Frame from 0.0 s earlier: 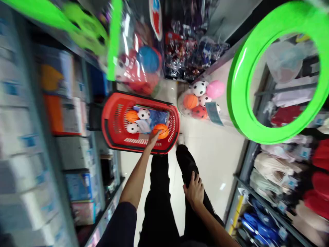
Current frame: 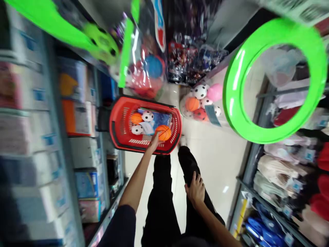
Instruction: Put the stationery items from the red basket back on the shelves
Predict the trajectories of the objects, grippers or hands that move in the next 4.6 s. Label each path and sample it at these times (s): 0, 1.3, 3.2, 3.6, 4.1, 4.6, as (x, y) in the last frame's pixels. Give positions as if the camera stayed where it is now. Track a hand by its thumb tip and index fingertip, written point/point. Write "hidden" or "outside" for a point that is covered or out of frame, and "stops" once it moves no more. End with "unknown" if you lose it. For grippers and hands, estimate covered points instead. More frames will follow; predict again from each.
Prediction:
orange toy basketball: (163, 133) outside (202, 102) stops
orange toy basketball: (136, 119) (136, 119) hidden (139, 123) (169, 150) (234, 102)

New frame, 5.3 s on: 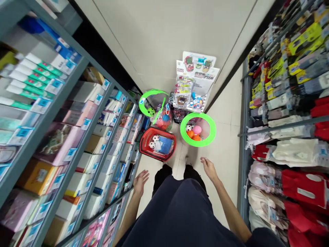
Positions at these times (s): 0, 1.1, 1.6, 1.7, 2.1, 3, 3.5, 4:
black and white toy soccer ball: (152, 145) hidden (152, 147) (149, 140) (174, 124) (200, 136) stops
right hand: (202, 159)/(200, 159) (164, 158)/(166, 157) (144, 142)/(148, 137) (135, 136)/(141, 127) (170, 126)/(177, 117) (170, 131)/(169, 129) (152, 138)/(154, 139) (151, 137)/(153, 136)

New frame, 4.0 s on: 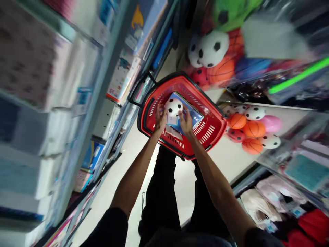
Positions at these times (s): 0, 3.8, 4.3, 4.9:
black and white toy soccer ball: (174, 108) (248, 134) stops
pack of brown B6 envelopes: (173, 132) (173, 132) (173, 132) (180, 129)
left hand: (167, 106)/(164, 103) (173, 202)/(169, 200) (176, 135)/(173, 134) (185, 128)/(183, 128)
right hand: (181, 109)/(182, 102) (226, 230)/(236, 214) (202, 197)/(213, 184) (208, 187)/(219, 175)

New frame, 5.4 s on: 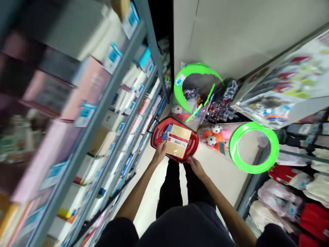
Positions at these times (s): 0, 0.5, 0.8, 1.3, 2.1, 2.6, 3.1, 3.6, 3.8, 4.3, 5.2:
pack of brown B6 envelopes: (178, 141) (178, 216) outside outside outside outside outside outside outside outside outside
left hand: (167, 141)/(169, 140) outside/(142, 194) outside outside outside outside outside outside outside outside outside/(188, 242)
right hand: (190, 157)/(188, 158) (195, 245)/(194, 199) outside outside outside outside outside outside outside outside/(259, 241) (306, 235)/(270, 199)

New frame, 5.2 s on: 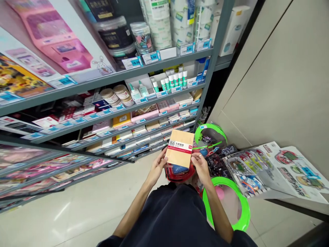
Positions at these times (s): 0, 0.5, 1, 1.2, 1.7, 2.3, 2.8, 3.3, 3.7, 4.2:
pack of brown B6 envelopes: (180, 148) (171, 149) (184, 133) (195, 118) (199, 106) (197, 113) (199, 122) (201, 100) (200, 99) (199, 99)
left hand: (169, 156)/(168, 146) (150, 145)/(156, 140) (175, 134)/(178, 131) (190, 126)/(188, 123) (200, 118)/(197, 113) (193, 115)/(194, 112) (194, 117)/(197, 115) (200, 115)/(200, 107) (199, 113)/(199, 106) (193, 100)/(194, 95)
right hand: (191, 156)/(192, 156) (183, 154)/(187, 150) (190, 141)/(194, 141) (199, 122)/(202, 123) (202, 110)/(205, 108) (199, 126)/(195, 121) (204, 117)/(205, 116) (202, 106)/(206, 106) (200, 105)/(203, 105) (201, 106)/(203, 106)

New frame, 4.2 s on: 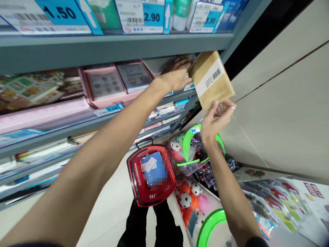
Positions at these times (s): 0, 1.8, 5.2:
pack of brown B6 envelopes: (212, 80) (197, 65) hidden
white and light blue receipt pad: (150, 165) hidden (141, 196)
left hand: (188, 81)/(190, 69) (193, 88)/(190, 88) (138, 190)/(138, 190)
right hand: (218, 102)/(221, 102) (200, 83)/(197, 79) (158, 220)/(155, 222)

